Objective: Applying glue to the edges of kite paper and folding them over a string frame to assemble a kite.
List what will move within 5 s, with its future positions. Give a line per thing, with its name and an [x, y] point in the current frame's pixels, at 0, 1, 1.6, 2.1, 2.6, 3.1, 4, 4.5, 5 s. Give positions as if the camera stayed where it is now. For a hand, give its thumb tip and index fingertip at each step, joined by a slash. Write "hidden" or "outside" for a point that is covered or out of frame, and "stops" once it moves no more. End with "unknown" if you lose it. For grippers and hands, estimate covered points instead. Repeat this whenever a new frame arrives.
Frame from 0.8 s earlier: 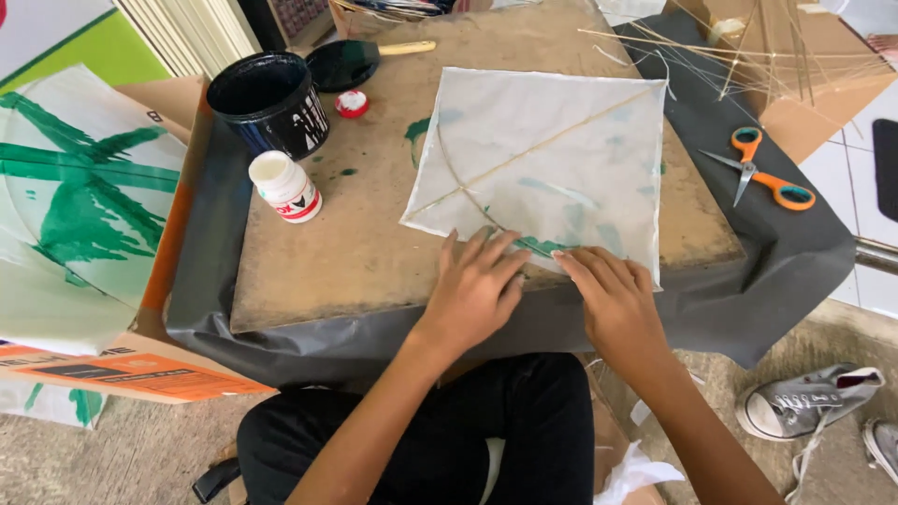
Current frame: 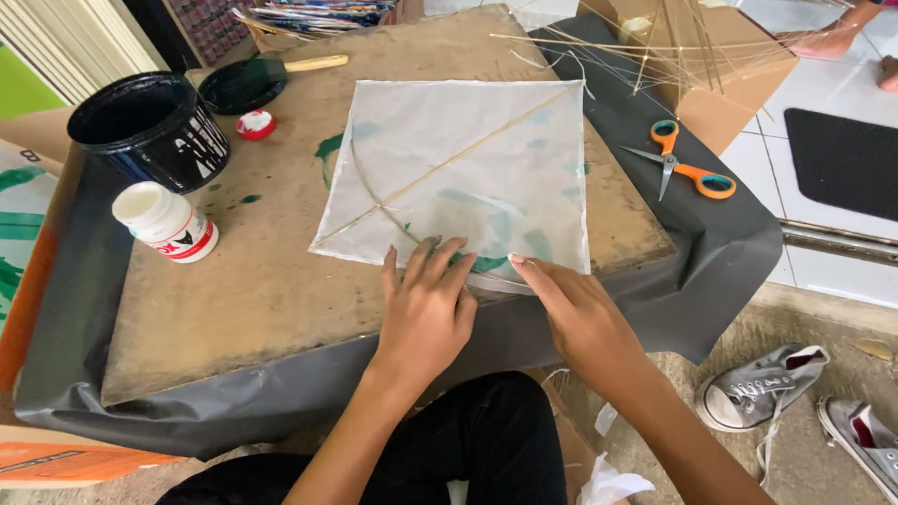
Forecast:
white paper kite with bamboo frame: [460, 175] [447, 171] [459, 154] [462, 149] [464, 148] [464, 149] [470, 155] stops
white glue jar with red label: [166, 223] [166, 223] [166, 223] [166, 223] [166, 223] [166, 223] [174, 227] [172, 223] [189, 231]
left hand: [460, 288]/[473, 261] [374, 311]/[390, 276] [354, 292]/[361, 256] [357, 274]/[369, 239] [353, 285]/[357, 241] [353, 289]/[371, 271] [137, 215]/[127, 181] [108, 222]/[96, 161] [142, 242]/[109, 167]
right hand: [548, 296]/[514, 262] [583, 240]/[549, 215] [480, 254]/[453, 214] [410, 271]/[376, 235] [406, 268]/[383, 199] [411, 274]/[390, 201] [185, 196]/[128, 158] [157, 197]/[124, 199] [185, 226]/[162, 229]

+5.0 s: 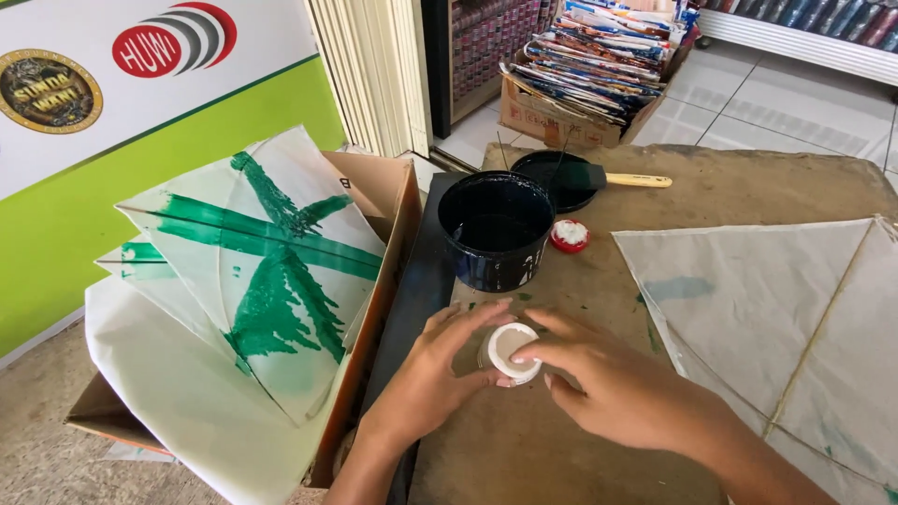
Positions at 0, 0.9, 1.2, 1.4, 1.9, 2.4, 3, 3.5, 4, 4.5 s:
white glue jar with red label: [511, 353] [525, 384] [526, 380] [523, 383] [522, 381] [521, 380] [500, 344] [516, 351] [527, 357] [527, 357]
left hand: [509, 387]/[509, 305] [516, 418]/[538, 346] [522, 415]/[538, 350] [524, 422]/[536, 349] [522, 420]/[531, 345] [520, 419]/[527, 342] [506, 380]/[500, 309] [538, 369]/[540, 329] [725, 463]/[751, 450] [684, 439]/[708, 427]
right hand: [547, 380]/[516, 367] [590, 429]/[544, 419] [610, 439]/[540, 394] [614, 438]/[546, 407] [604, 447]/[545, 405] [601, 450]/[551, 414] [615, 405]/[560, 355] [686, 433]/[630, 370] outside/[752, 500] outside/[731, 503]

